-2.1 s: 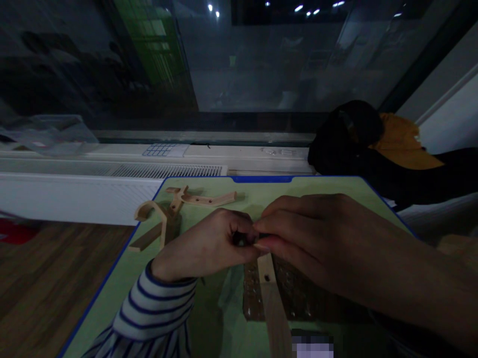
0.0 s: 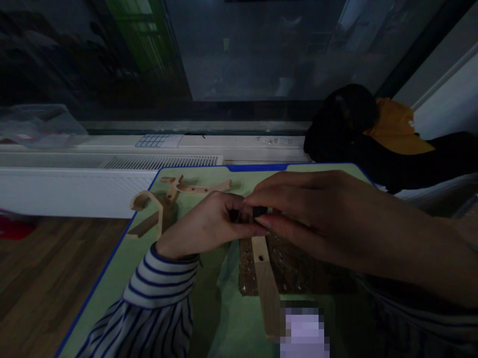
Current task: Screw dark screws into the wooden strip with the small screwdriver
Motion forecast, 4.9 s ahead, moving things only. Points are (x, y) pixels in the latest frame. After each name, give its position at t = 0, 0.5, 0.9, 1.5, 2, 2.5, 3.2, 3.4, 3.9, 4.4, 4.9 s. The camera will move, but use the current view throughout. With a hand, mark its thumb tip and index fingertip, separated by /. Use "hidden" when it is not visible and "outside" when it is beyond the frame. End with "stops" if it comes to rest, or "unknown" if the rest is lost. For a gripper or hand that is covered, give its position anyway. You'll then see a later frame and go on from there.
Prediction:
left hand: (263, 229)/(248, 231) (263, 230)/(258, 229) (261, 231)/(262, 232) (264, 231)/(256, 231) (260, 233)/(257, 238) (261, 231)/(252, 228) (261, 232)/(257, 238) (262, 232)/(258, 235) stops
right hand: (268, 220)/(249, 214) (266, 220)/(251, 219) (267, 216)/(258, 215) (266, 219)/(253, 218) (267, 221)/(257, 220) (265, 221)/(255, 220) (271, 217)/(261, 217) (271, 219)/(257, 218) (271, 222)/(250, 218) (274, 220)/(256, 220) (267, 217)/(263, 216)

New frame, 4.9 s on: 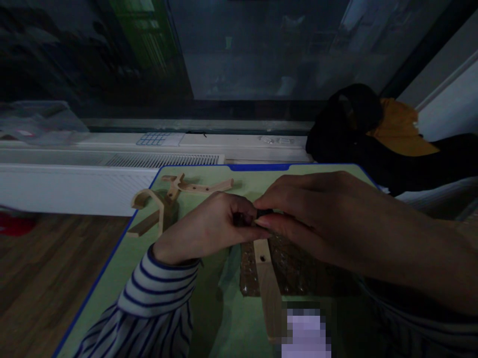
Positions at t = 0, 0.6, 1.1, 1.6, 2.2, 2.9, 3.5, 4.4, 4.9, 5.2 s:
small black screwdriver: (263, 213) (257, 221) (250, 217) (254, 220) (258, 211) (259, 213) (258, 216) (256, 217) (263, 212) (261, 211)
left hand: (265, 232)/(259, 231) (263, 235)/(259, 242) (261, 232)/(255, 234) (263, 231)/(262, 238) (255, 224)/(256, 233) (263, 228)/(270, 231) (251, 227)/(257, 236) unknown
right hand: (270, 217)/(266, 217) (272, 224)/(254, 223) (266, 220)/(253, 219) (277, 220)/(260, 224) (269, 219)/(253, 209) (282, 224)/(260, 212) (267, 220)/(265, 219) (269, 234)/(250, 225) (274, 221)/(255, 212) (281, 222)/(265, 216)

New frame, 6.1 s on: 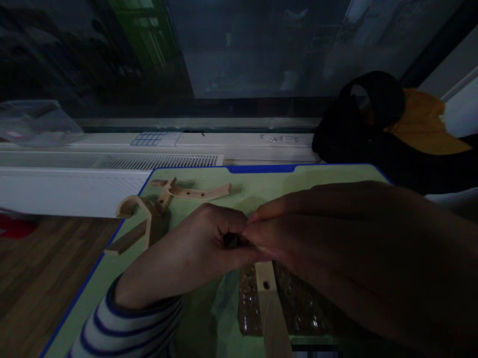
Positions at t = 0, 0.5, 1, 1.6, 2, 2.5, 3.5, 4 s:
small black screwdriver: (260, 238) (258, 240) (258, 241) (257, 241) (254, 242) (257, 241) (265, 236) (260, 247)
left hand: (260, 252)/(261, 262) (248, 245)/(256, 248) (271, 254)/(277, 258) (258, 249)/(256, 256) (264, 253)/(261, 265) (254, 246)/(252, 257) (261, 249)/(260, 256) (252, 255)/(259, 274)

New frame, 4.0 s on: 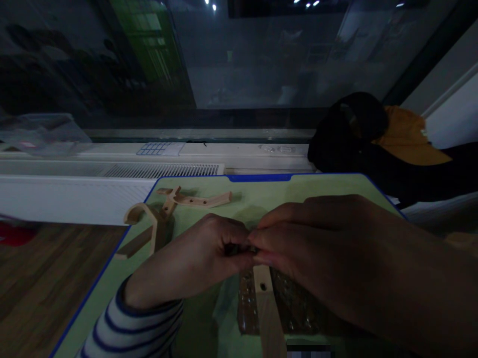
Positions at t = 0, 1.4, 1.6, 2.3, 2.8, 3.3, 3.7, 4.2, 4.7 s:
small black screwdriver: (255, 249) (255, 244) (257, 242) (264, 247) (266, 248) (266, 241) (262, 247) (264, 246) (261, 243)
left hand: (250, 258)/(256, 275) (264, 254)/(263, 259) (268, 255)/(264, 260) (270, 261)/(263, 248) (271, 260)/(261, 250) (269, 256)/(264, 250) (271, 257)/(260, 247) stops
right hand: (272, 261)/(258, 255) (275, 251)/(255, 248) (269, 247)/(261, 247) (280, 251)/(256, 249) (281, 255)/(262, 249) (279, 250)/(259, 241) (279, 252)/(252, 245) (281, 248)/(258, 245) (278, 250)/(264, 248)

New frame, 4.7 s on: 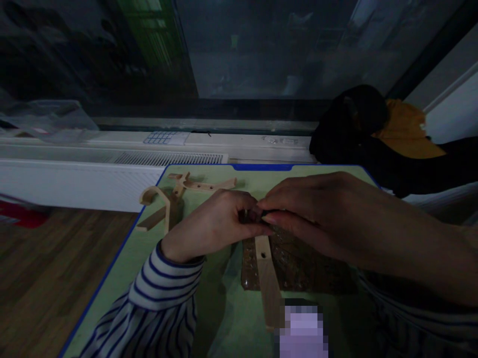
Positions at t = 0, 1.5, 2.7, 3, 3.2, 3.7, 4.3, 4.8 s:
left hand: (268, 229)/(261, 225) (267, 230)/(266, 228) (265, 230)/(265, 237) (266, 228)/(260, 228) (267, 228)/(263, 228) (263, 228)/(265, 233) (262, 227)/(263, 230) (262, 226)/(256, 232)
right hand: (278, 220)/(266, 218) (279, 219)/(257, 215) (277, 221)/(262, 212) (271, 218)/(258, 210) (277, 220)/(253, 206) (275, 226)/(260, 223) (289, 215)/(259, 224) (285, 220)/(257, 218)

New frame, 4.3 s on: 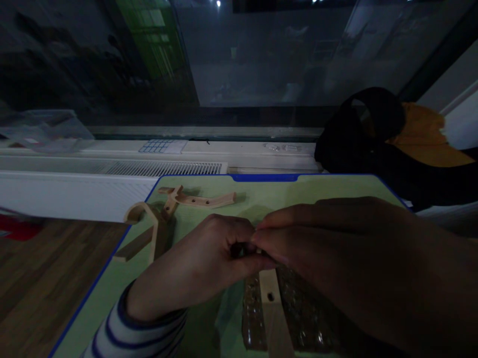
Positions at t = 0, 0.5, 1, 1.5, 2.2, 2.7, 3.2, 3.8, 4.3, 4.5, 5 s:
small black screwdriver: (259, 251) (262, 248) (274, 242) (273, 249) (272, 248) (265, 254) (267, 249) (259, 252) (264, 250) (272, 246) (269, 248)
left hand: (268, 261)/(269, 266) (268, 260)/(260, 266) (275, 262)/(265, 259) (276, 259)/(274, 264) (274, 261)/(260, 261) (274, 265)/(267, 265) (265, 262)/(263, 271) (268, 260)/(264, 264) (260, 257)/(260, 262) (261, 258)/(261, 267) (272, 261)/(273, 284)
right hand: (305, 253)/(265, 268) (300, 258)/(262, 255) (315, 247)/(276, 239) (303, 252)/(273, 247) (312, 254)/(277, 251) (317, 256)/(270, 257) (312, 262)/(270, 258) (294, 260)/(258, 258) (291, 259)/(262, 255) (291, 259)/(260, 237) (301, 261)/(274, 262)

